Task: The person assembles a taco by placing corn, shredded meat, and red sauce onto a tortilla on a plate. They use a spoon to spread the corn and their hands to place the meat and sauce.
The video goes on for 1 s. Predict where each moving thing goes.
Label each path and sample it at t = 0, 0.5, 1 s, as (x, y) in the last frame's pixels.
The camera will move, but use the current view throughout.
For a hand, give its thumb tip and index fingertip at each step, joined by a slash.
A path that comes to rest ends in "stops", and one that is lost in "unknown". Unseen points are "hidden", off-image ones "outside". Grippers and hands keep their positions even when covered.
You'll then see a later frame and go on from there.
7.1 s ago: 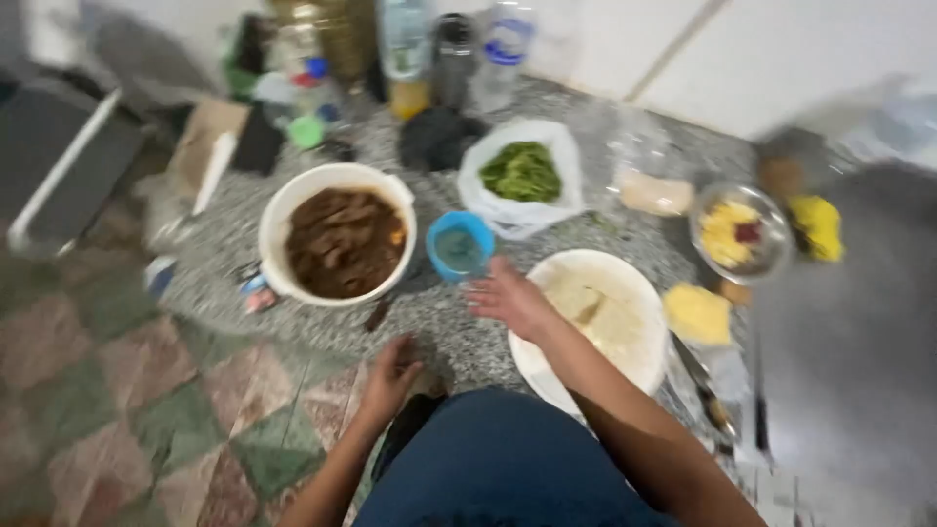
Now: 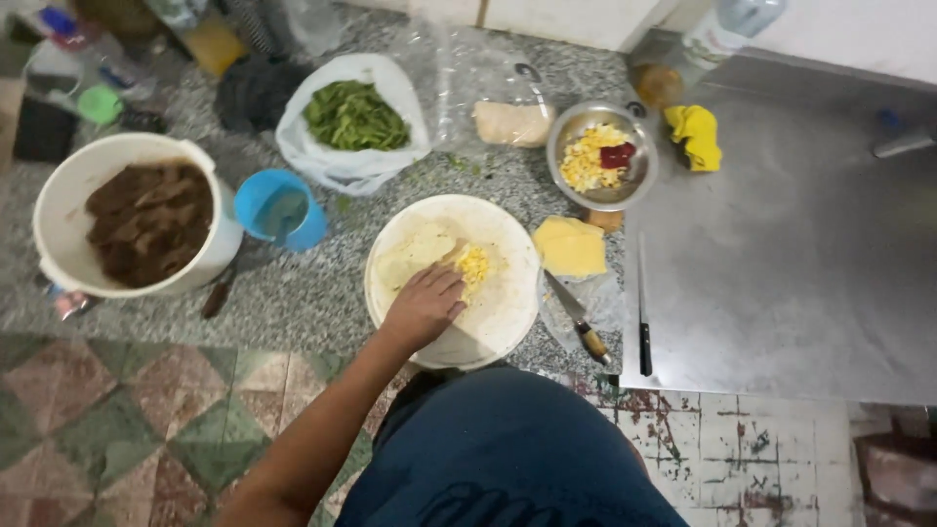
left hand: (464, 303)/(464, 284) (583, 184)/(578, 168) (581, 178)/(582, 166)

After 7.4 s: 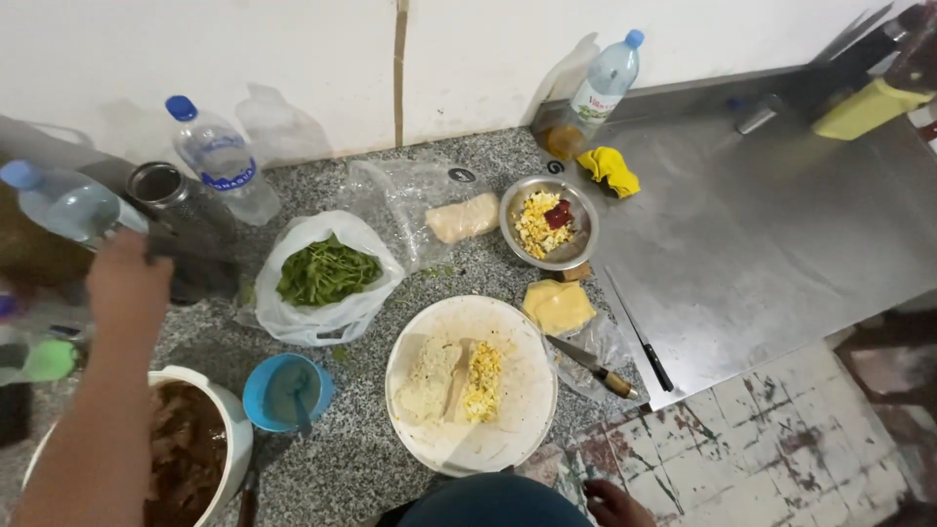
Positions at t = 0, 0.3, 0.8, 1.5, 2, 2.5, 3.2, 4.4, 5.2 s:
dark grey cloth: (193, 269) (92, 201) (688, 371) (775, 366) (741, 393) (692, 375) (712, 399) (681, 389) (697, 322)
left hand: (159, 265)/(148, 264) (63, 249)/(29, 216) (668, 377)/(676, 357) (775, 359)/(776, 366) (710, 371)/(713, 356) (683, 403)/(672, 368) (698, 416)/(696, 405) (658, 386)/(663, 382) (520, 460)/(520, 444)

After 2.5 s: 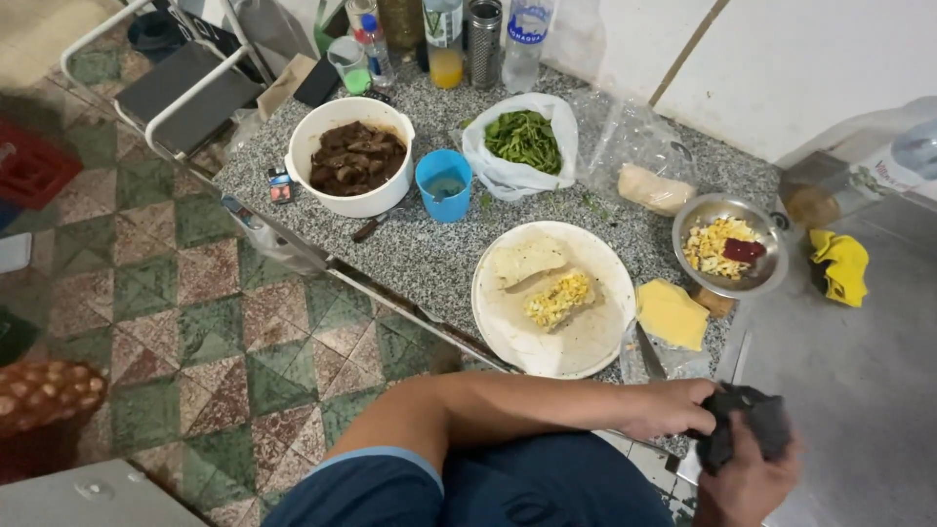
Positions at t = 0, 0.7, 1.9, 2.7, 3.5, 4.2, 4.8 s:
dark grey cloth: (744, 425) (743, 442) (718, 437) (796, 436) (741, 403) stops
left hand: (712, 429)/(729, 410) (717, 448)/(723, 440) (700, 409)/(708, 414) (535, 357)/(544, 353) (374, 242)/(377, 234) (378, 237)/(382, 226) (414, 225)/(407, 180)
right hand: (735, 412)/(768, 410) (742, 452)/(766, 424) (722, 433)/(733, 420) (796, 441)/(834, 442) (636, 388)/(645, 368) (479, 278)/(488, 249) (454, 189)/(451, 180)

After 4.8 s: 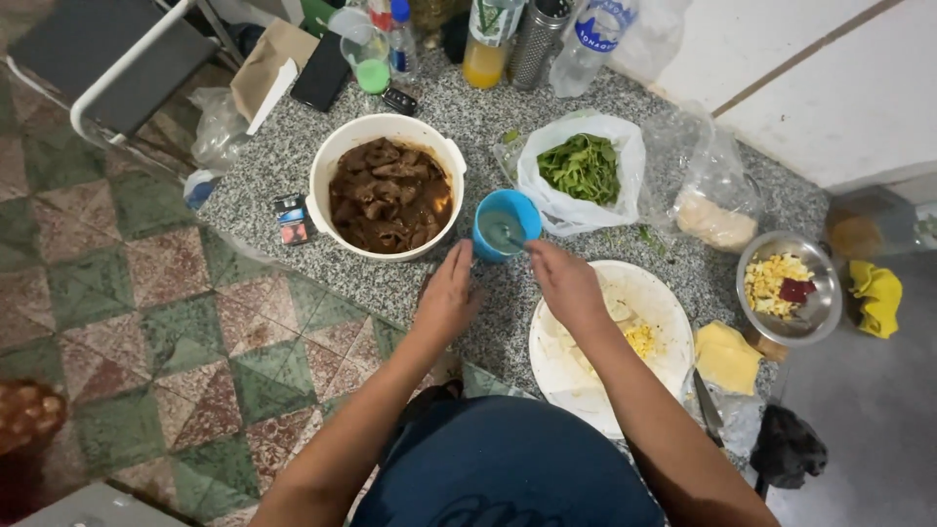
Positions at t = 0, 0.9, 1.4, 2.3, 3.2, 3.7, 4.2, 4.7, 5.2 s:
metal spoon: (518, 242) (535, 250) (612, 278) (813, 334) (776, 325) (778, 337) (658, 370) (642, 377) (647, 382)
left hand: (476, 289)/(470, 240) (504, 256)/(476, 211) (495, 271)/(477, 238) (705, 334)/(717, 326) (754, 307)/(775, 297) (668, 296)/(696, 274) (574, 361)/(595, 341) (581, 368)/(598, 349) (596, 373)/(608, 361)
right hand: (534, 259)/(526, 243) (559, 285)/(550, 262) (657, 318)/(656, 308) (835, 366)/(839, 345) (810, 349)/(799, 337) (818, 368)/(812, 354) (705, 391)/(690, 377) (694, 409)/(681, 391) (690, 411)/(676, 392)

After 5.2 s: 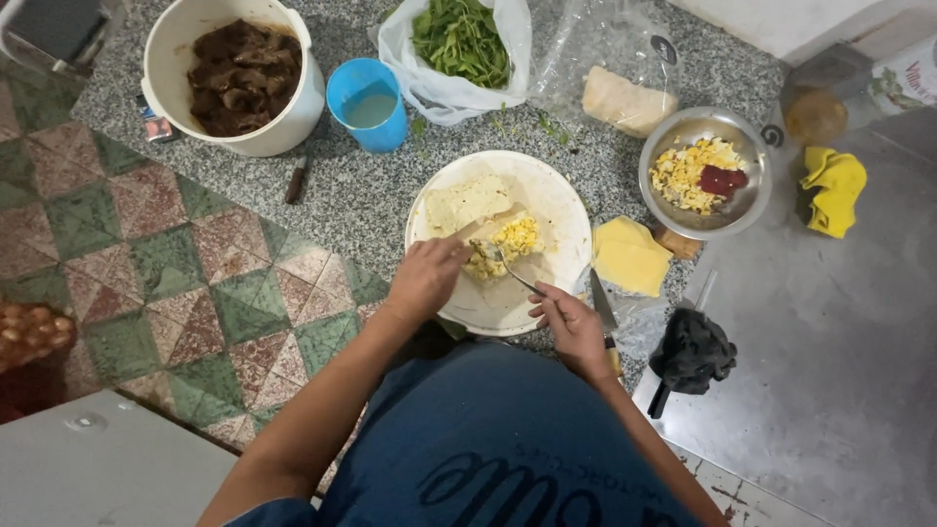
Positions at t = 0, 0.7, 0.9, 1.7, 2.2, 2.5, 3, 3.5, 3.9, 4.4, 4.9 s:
metal spoon: (517, 277) (524, 280) (524, 273) (535, 271) (537, 273) (536, 268) (547, 261) (556, 273) (553, 280) (530, 258) (313, 142)
left hand: (459, 266)/(471, 253) (455, 276)/(466, 253) (453, 274)/(464, 257) (466, 261)/(465, 249) (457, 269)/(465, 249) (473, 260)/(495, 246) (469, 266)/(478, 255) (476, 261)/(492, 250) (468, 265)/(482, 248) (402, 262)/(412, 245) (279, 242)/(276, 239)
right hand: (548, 302)/(537, 283) (561, 301)/(552, 283) (559, 294)/(551, 278) (572, 292)/(566, 277) (577, 294)/(570, 280) (574, 288)/(567, 274) (588, 294)/(581, 278) (615, 300)/(582, 295) (615, 310)/(589, 302) (582, 292)/(569, 278) (361, 163)/(356, 145)

